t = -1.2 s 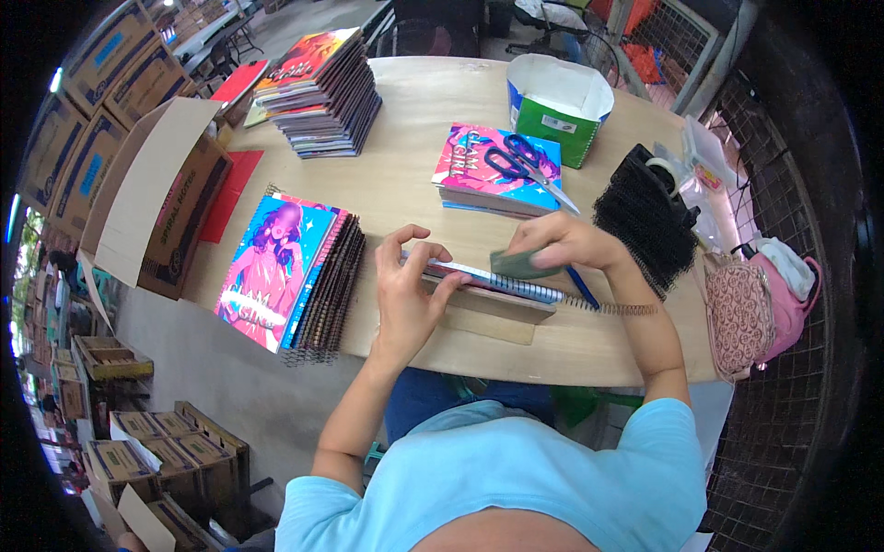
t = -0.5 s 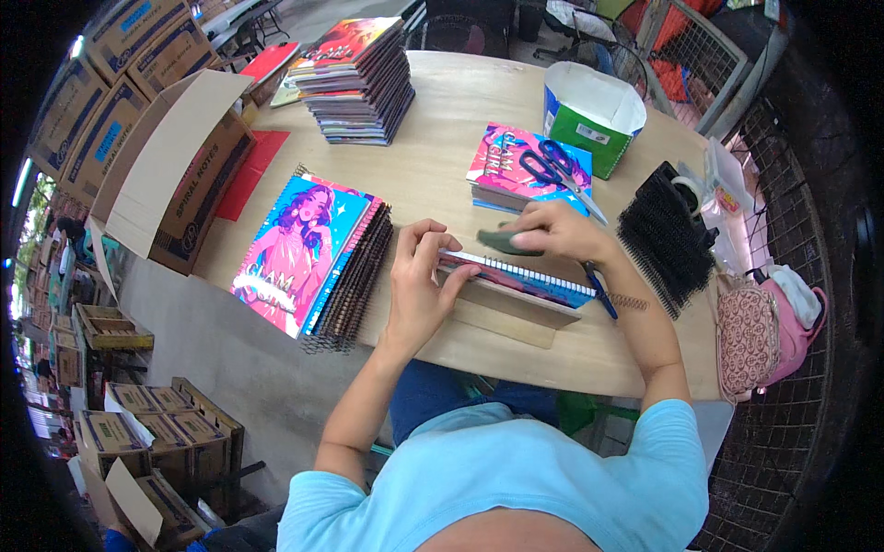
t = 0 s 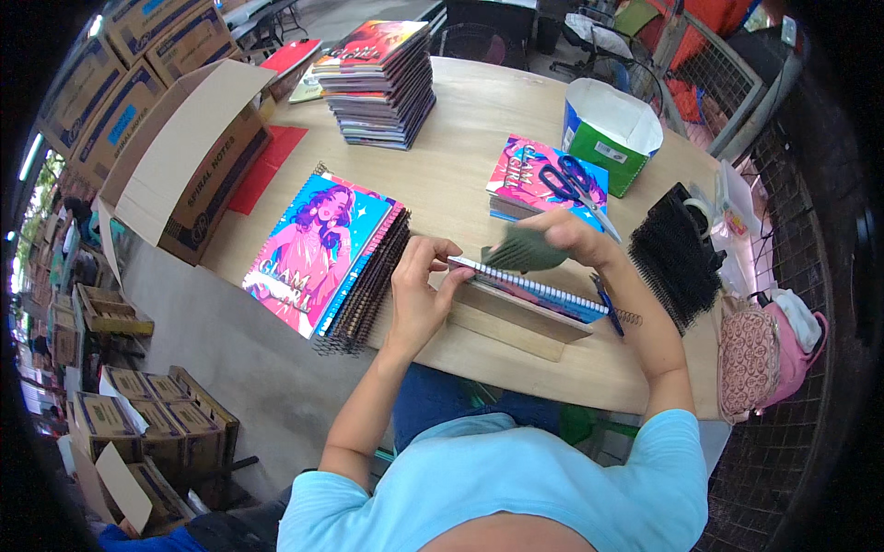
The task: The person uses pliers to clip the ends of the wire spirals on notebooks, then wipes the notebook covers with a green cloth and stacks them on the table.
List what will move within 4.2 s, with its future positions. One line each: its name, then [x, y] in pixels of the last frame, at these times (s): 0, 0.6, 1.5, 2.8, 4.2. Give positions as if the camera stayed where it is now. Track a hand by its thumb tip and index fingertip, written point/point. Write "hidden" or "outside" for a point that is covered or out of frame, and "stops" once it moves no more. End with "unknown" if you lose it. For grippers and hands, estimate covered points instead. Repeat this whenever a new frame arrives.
pink and blue spiral notebook: [525, 293] [528, 290] [529, 290] [322, 264] [308, 247]
green cloth: [524, 251] [494, 248] hidden [502, 247] hidden
blue-handled pliers: [609, 306] [583, 274] [493, 179] [608, 288] [623, 312]
black wire spiral: [552, 293] [540, 283] [539, 285] [361, 273] [342, 282]
left hand: [464, 270]/[452, 249] [469, 270]/[454, 244] [475, 259]/[462, 223] [399, 189]/[396, 177] [417, 239]/[395, 202]
right hand: [542, 233]/[507, 241] [508, 258]/[505, 233] [498, 232]/[476, 224] [610, 298]/[621, 278] [535, 275]/[538, 256]

